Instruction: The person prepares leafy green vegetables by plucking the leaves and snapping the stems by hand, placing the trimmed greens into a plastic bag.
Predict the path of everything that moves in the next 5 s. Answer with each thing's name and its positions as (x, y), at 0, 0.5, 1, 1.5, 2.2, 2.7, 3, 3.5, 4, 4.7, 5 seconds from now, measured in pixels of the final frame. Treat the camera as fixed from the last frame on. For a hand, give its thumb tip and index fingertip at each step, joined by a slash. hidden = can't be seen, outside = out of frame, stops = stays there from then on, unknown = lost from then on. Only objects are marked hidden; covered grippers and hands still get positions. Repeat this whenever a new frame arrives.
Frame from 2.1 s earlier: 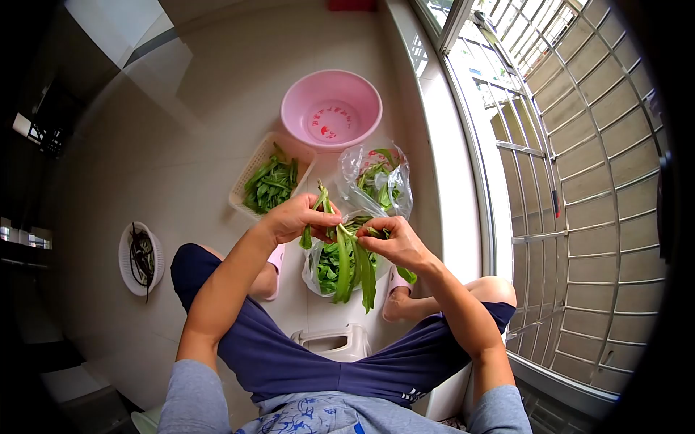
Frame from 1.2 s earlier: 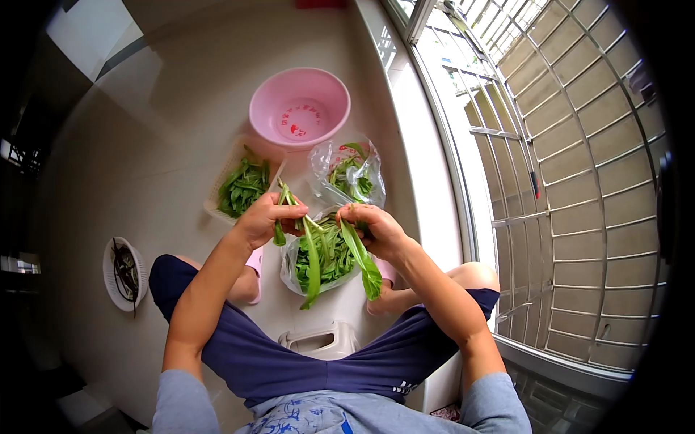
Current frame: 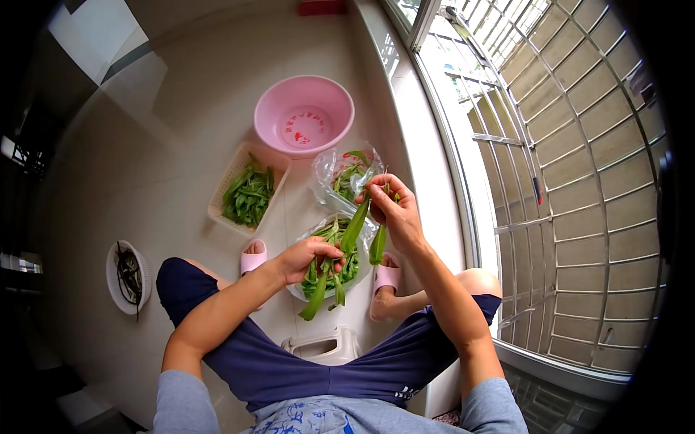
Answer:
leafy green vegetable stalk: (324, 264) (317, 254) (314, 233) (312, 228) (316, 232) (306, 224) (298, 222) (304, 220) (313, 218) stops
bunch of long green leaves: (369, 217) (361, 230) (369, 237) (355, 260) (356, 264) (372, 229) (386, 212) (352, 233) (359, 239) (365, 254) (361, 253)
left hand: (340, 251)/(344, 255) (328, 245)/(334, 249) (317, 218)/(324, 220) (315, 222)/(324, 223) (323, 232)/(329, 233) (313, 217)/(317, 219) (294, 205)/(300, 210) (301, 206)/(308, 209) (313, 207)/(321, 208) (321, 221)/(328, 220) (318, 222)/(325, 225)
right hand: (375, 185)/(370, 187) (360, 215)/(355, 214) (367, 203)/(364, 207) (327, 244)/(330, 248) (330, 238)/(333, 243) (362, 195)/(358, 200) (385, 184)/(379, 188) (332, 238)/(333, 229) (336, 232)/(338, 231) (334, 231)/(334, 237) (334, 230)/(331, 238)

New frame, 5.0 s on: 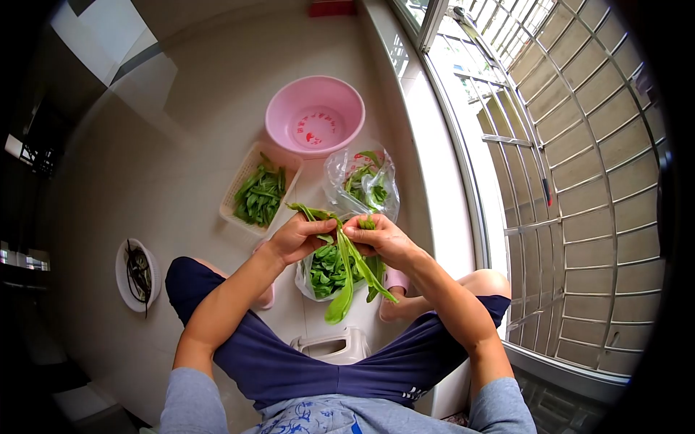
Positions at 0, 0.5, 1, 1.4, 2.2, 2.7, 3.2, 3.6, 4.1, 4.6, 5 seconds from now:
leafy green vegetable stalk: (329, 219) (328, 216) (323, 214) (320, 212) (360, 189) hidden hidden hidden hidden hidden hidden
bunch of long green leaves: (372, 252) (371, 246) (367, 253) (375, 249) (496, 194) (467, 192) (329, 195) (279, 191) (283, 194) (287, 190) (268, 186)
left hand: (330, 221)/(337, 224) (334, 221)/(342, 222) (334, 219)/(340, 220) (332, 216)/(338, 222) (370, 187)/(360, 186) (358, 177)/(351, 180) (238, 163)/(240, 158) (202, 178)/(205, 174) (206, 208)/(215, 213) (214, 209)/(219, 210) (211, 210)/(216, 206)
right hand: (347, 229)/(343, 236) (352, 224)/(349, 231) (346, 229)/(345, 232) (362, 222)/(359, 225) (513, 155)/(505, 158) (477, 150)/(470, 153) (332, 161)/(326, 165) (266, 164)/(261, 169) (270, 159)/(265, 164) (276, 154)/(273, 158) (275, 144)/(271, 148)

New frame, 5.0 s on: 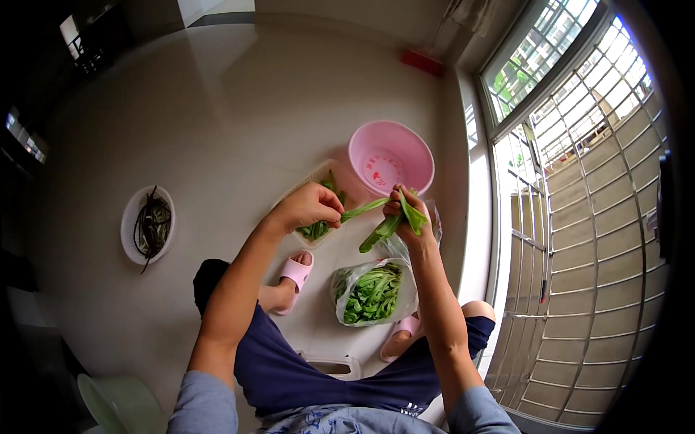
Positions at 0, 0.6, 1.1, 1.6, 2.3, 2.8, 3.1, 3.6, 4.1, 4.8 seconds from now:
bunch of long green leaves: (395, 219) (355, 202) (328, 206) hidden hidden hidden hidden hidden hidden hidden
clear plastic bag with red print and vegetable scraps: (428, 227) (428, 227) (428, 227) (428, 227) (415, 231) (414, 247) (416, 246) (416, 241) (413, 240) (414, 235)
left hand: (340, 218)/(341, 216) (292, 175)/(292, 176) (305, 164)/(304, 163) (380, 215)/(374, 216) (396, 232)/(392, 225) (385, 241)/(381, 235) (383, 246)/(379, 238) (375, 241)/(371, 234) (372, 242)/(365, 236) (369, 234)/(368, 233)
right hand: (404, 185)/(400, 188) (366, 175)/(362, 175) (335, 190)/(333, 188) (386, 219)/(383, 220) (429, 223)/(424, 218) (436, 256)/(437, 249) (447, 255)/(443, 248) (459, 245)/(453, 239) (442, 274)/(443, 269) (418, 263)/(415, 260)

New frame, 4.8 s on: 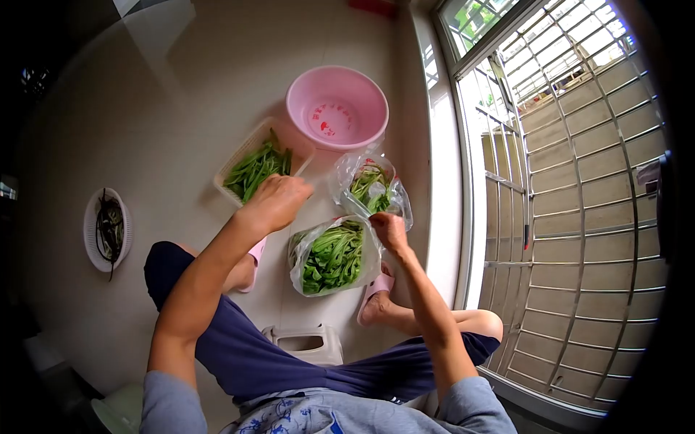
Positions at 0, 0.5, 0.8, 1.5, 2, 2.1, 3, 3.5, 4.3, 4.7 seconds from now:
leafy green vegetable stalk: hidden hidden hidden (356, 222) (356, 232) (361, 232) (344, 257) (328, 278) (321, 289) (330, 294)
left hand: (298, 201)/(298, 199) (306, 218)/(304, 200) (297, 220)/(293, 206) (310, 228)/(307, 213) (341, 264)/(336, 257) (337, 260)/(334, 258) (350, 262)/(351, 261) (341, 271)/(341, 270) (337, 272)/(340, 272) (347, 275)/(351, 276)
right hand: (374, 221)/(371, 218) (343, 247)/(336, 238) (346, 252)/(344, 249) (365, 240)/(366, 237) (363, 247)/(365, 248) (365, 247)/(366, 249) (367, 258)/(370, 253) (384, 245)/(382, 243) (406, 220)/(405, 214) (384, 273)/(378, 257)

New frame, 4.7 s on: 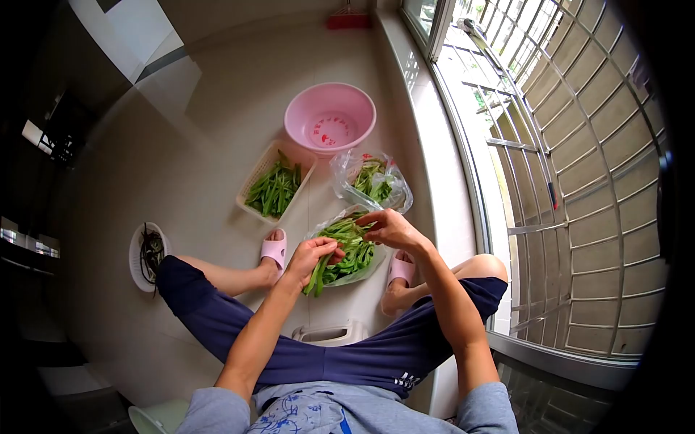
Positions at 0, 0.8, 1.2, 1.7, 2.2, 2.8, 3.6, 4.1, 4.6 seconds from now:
leafy green vegetable stalk: (321, 264) (323, 262) (329, 250) (328, 255) (327, 253) (325, 263) (312, 256) (318, 257) (325, 245)
left hand: (333, 243)/(339, 245) (338, 244)/(342, 247) (341, 238)/(342, 240) (338, 235)/(340, 240) (337, 237)/(338, 242) (329, 240)/(331, 245) (311, 234)/(313, 238) (316, 234)/(319, 234) (323, 235)/(327, 237)
right hand: (367, 235)/(359, 222) (357, 226)/(359, 232) (357, 223)/(357, 228) (353, 231)/(354, 227) (353, 229)/(355, 223) (371, 198)/(373, 203) (373, 174)/(373, 173) (341, 229)/(341, 218) (343, 230)/(341, 225)

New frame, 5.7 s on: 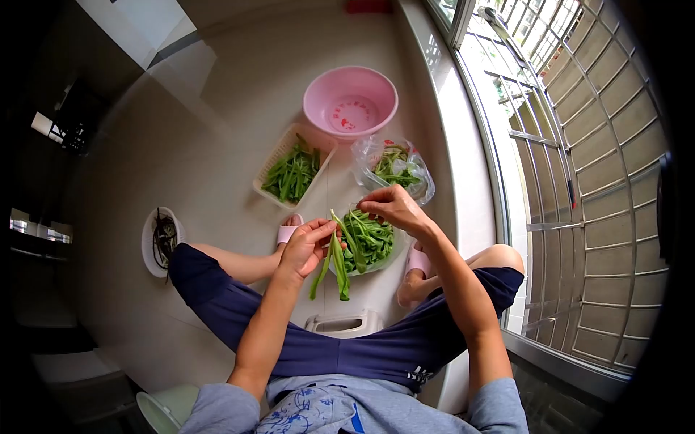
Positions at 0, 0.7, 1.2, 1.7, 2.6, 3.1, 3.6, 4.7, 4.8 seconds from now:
leafy green vegetable stalk: (336, 250) (346, 241) (324, 234) (307, 227) (300, 221) (325, 227) (346, 238) (359, 237) (360, 239)
left hand: (330, 223)/(332, 226) (342, 223)/(345, 222) (317, 209)/(315, 215) (291, 200)/(290, 206) (291, 197)/(292, 201) (325, 205)/(327, 207) (344, 211)/(346, 210) (331, 210)/(343, 206) (335, 212)/(346, 209)
right hand: (363, 205)/(362, 207) (358, 235)/(351, 247) (359, 239)/(344, 244) (354, 243)/(348, 245) (406, 175)/(405, 170) (418, 149)/(415, 141) (358, 220)/(361, 222) (353, 223)/(347, 229) (355, 221)/(349, 228)

